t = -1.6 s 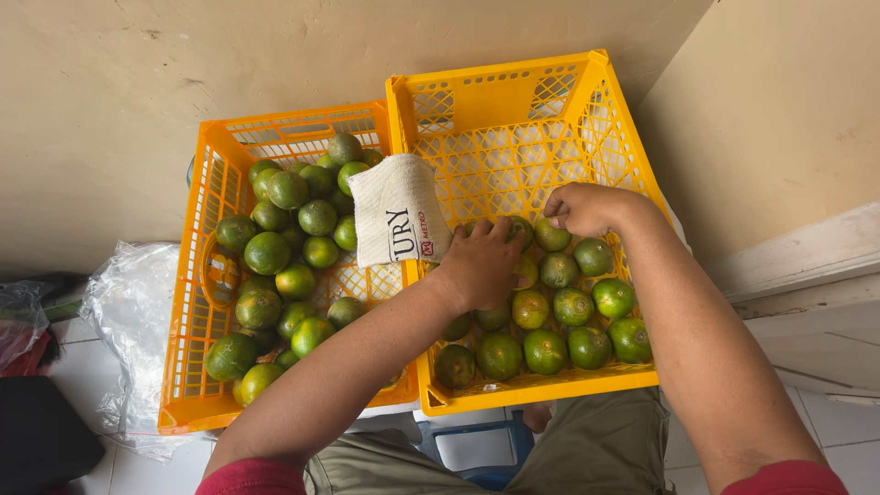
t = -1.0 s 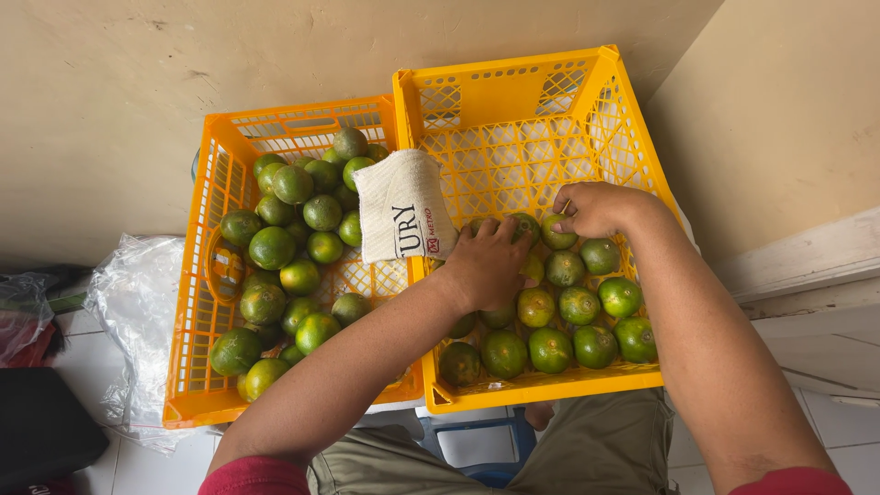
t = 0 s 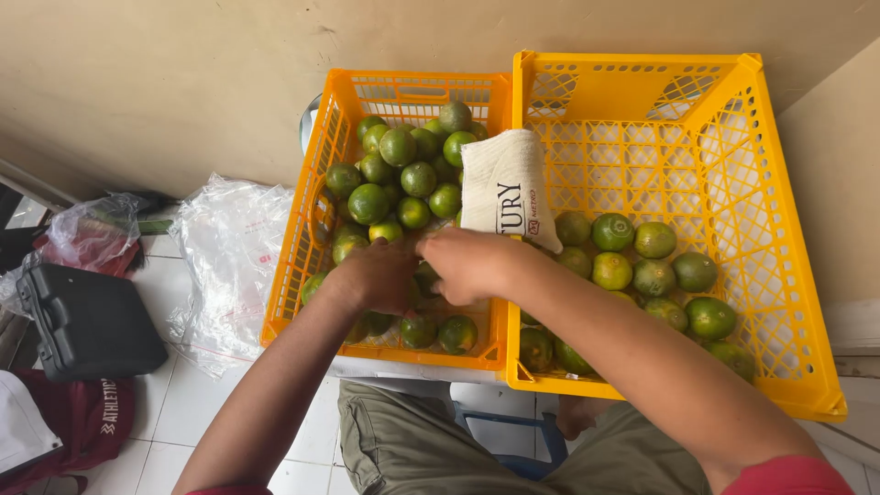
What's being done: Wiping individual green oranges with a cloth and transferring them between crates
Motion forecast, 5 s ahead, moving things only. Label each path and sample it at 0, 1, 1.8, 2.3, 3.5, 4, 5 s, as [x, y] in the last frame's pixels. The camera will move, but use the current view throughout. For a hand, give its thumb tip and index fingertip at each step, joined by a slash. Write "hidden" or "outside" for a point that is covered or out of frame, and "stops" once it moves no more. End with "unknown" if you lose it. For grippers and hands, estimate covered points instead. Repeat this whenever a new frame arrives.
white printed cloth: [505, 190] [504, 172] [623, 192] [612, 195] [596, 196] [605, 200] [610, 207]
green orange: [415, 262] [445, 206] [579, 160] [565, 168] [569, 164] [576, 165] [590, 168]
left hand: [420, 321]/[410, 271] [452, 188]/[442, 186] [563, 147]/[580, 141] [529, 141]/[580, 179] [547, 154]/[557, 173] [548, 160]/[573, 175] [589, 181]/[581, 158]
right hand: [430, 285]/[434, 271] [511, 222]/[514, 163] [665, 123]/[668, 132] [642, 180]/[598, 138] [603, 188]/[598, 132] [602, 182]/[602, 135] [638, 169]/[615, 125]

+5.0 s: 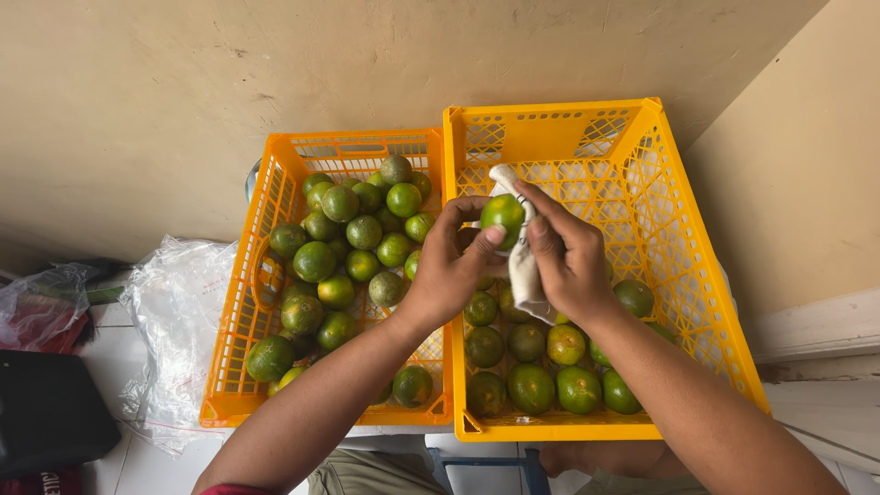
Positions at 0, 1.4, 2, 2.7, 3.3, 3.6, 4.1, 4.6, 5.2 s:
white printed cloth: [524, 254] [527, 261] [519, 256] [507, 250] [508, 262] [520, 265] [524, 265] [524, 258] [506, 257]
left hand: [503, 231]/[498, 208] [510, 243]/[507, 196] [492, 232]/[483, 177] [471, 208]/[488, 190] [465, 207]/[483, 189] [498, 234]/[496, 183] [507, 250]/[508, 188] [504, 243]/[503, 185] [464, 216]/[471, 197]
right hand: [540, 219]/[516, 181] [544, 216]/[519, 182] [526, 226]/[518, 185] [502, 243]/[496, 199] [510, 239]/[506, 189] [536, 225]/[521, 185] [542, 225]/[517, 182] [557, 223]/[534, 173] [508, 242]/[508, 194]

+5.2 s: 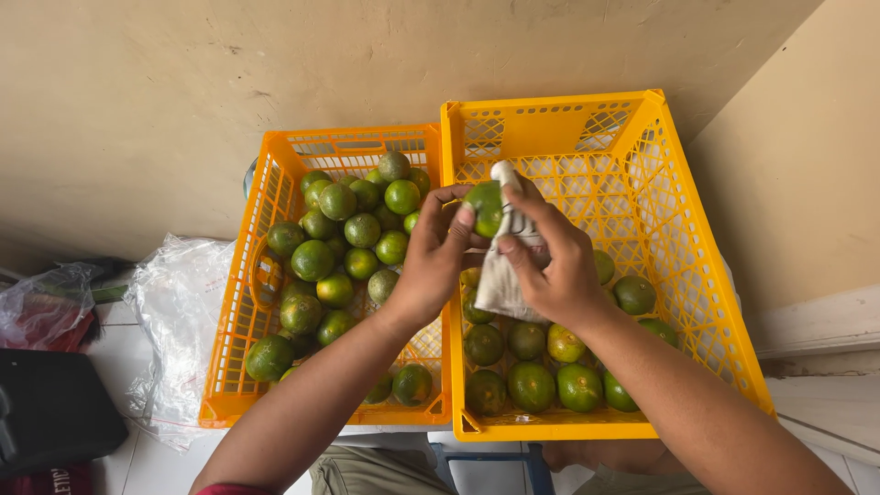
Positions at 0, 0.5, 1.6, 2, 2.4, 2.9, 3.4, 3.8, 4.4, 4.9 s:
green orange: [485, 209] [495, 211] [489, 207] [489, 212] [507, 222] [494, 215] [503, 225] [487, 225] [484, 220] [487, 211]
left hand: [463, 212]/[470, 193] [483, 228]/[488, 197] [483, 222]/[482, 174] [478, 215]/[482, 180] [507, 242]/[509, 189] [493, 234]/[489, 185] [498, 238]/[502, 197] [462, 210]/[481, 211] [481, 221]/[481, 200] [475, 218]/[476, 178]
right hand: [506, 239]/[507, 190] [514, 230]/[502, 184] [510, 235]/[505, 178] [508, 237]/[504, 171] [559, 226]/[546, 188] [533, 214]/[510, 181] [542, 216]/[511, 177] [501, 239]/[488, 184] [502, 240]/[494, 183] [513, 235]/[507, 171]

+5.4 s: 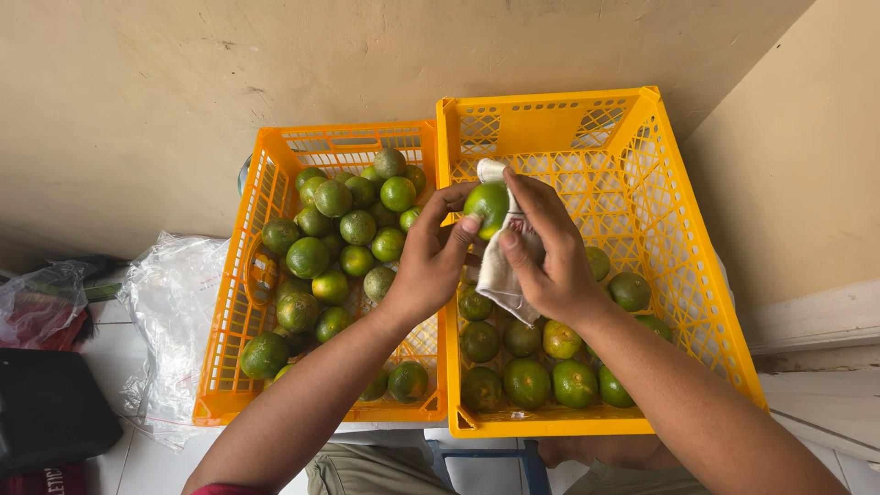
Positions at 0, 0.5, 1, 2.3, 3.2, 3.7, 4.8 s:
white printed cloth: [503, 258] [504, 259] [502, 256] [503, 251] [506, 239] [500, 231] [520, 260]
green orange: [488, 209] [495, 207] [486, 210] [478, 217] [476, 205] [469, 203] [487, 213]
right hand: [510, 232]/[506, 168] [523, 219]/[525, 179] [510, 226]/[507, 181] [494, 241]/[493, 192] [494, 238]/[493, 193] [486, 255]/[478, 214] [508, 232]/[506, 185]

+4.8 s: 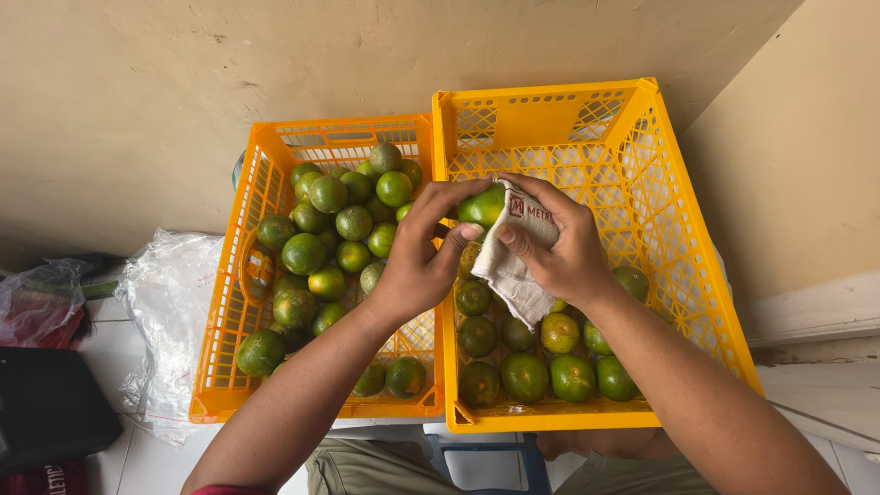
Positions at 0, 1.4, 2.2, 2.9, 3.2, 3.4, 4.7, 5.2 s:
white printed cloth: [516, 254] [511, 237] [499, 240] [513, 242] [512, 247] [507, 258] [509, 231] [510, 242]
green orange: [483, 208] [472, 206] [465, 220] [475, 207] [478, 212] [480, 213] [476, 210] [483, 204]
left hand: [476, 216]/[486, 175] [450, 197]/[472, 166] [434, 198]/[457, 174] [469, 221]/[478, 175] [467, 219]/[496, 189] [459, 205]/[487, 173] [482, 230]/[485, 182] [470, 213]/[472, 179]
right hand: [504, 226]/[502, 179] [491, 235]/[496, 170] [474, 255]/[482, 191] [487, 241]/[501, 174] [491, 243]/[500, 174] [492, 233]/[493, 174] [481, 249]/[501, 177] [485, 241]/[501, 179]

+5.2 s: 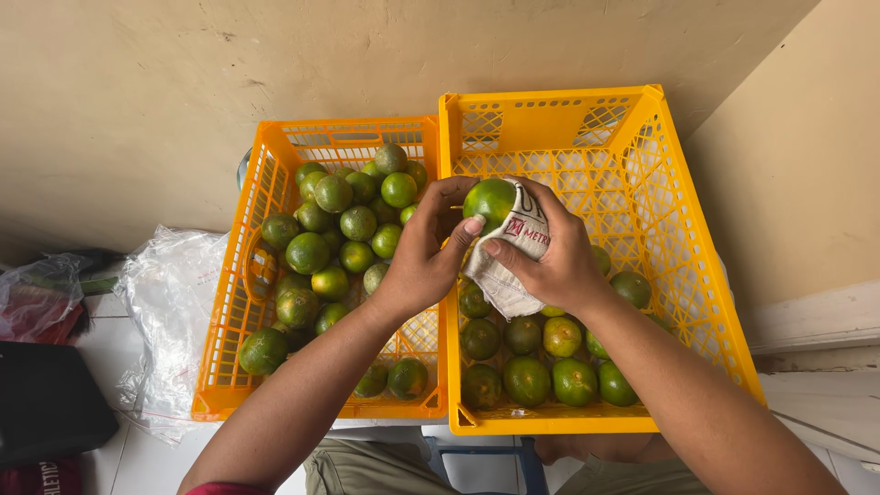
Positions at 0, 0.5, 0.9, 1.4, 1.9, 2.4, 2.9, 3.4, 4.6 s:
white printed cloth: [516, 245] [495, 252] [518, 235] [504, 242] [512, 239] [527, 234] [520, 256] [511, 253] [518, 234]
green orange: [490, 206] [466, 242] [488, 215] [477, 232] [481, 228] [495, 215] [491, 222] [478, 229] [484, 222]
left hand: [476, 215]/[479, 181] [469, 193]/[462, 226] [480, 217]/[481, 214] [466, 200]/[463, 253] [474, 216]/[480, 228] [477, 218]/[484, 182] [488, 235]/[503, 194] [454, 201]/[470, 192] [484, 232]/[480, 201]
right hand: [491, 243]/[508, 181] [466, 277]/[476, 202] [485, 249]/[511, 174] [482, 260]/[491, 192] [482, 261]/[497, 186] [482, 251]/[515, 177] [489, 260]/[502, 202] [477, 265]/[497, 205] [483, 251]/[507, 176]

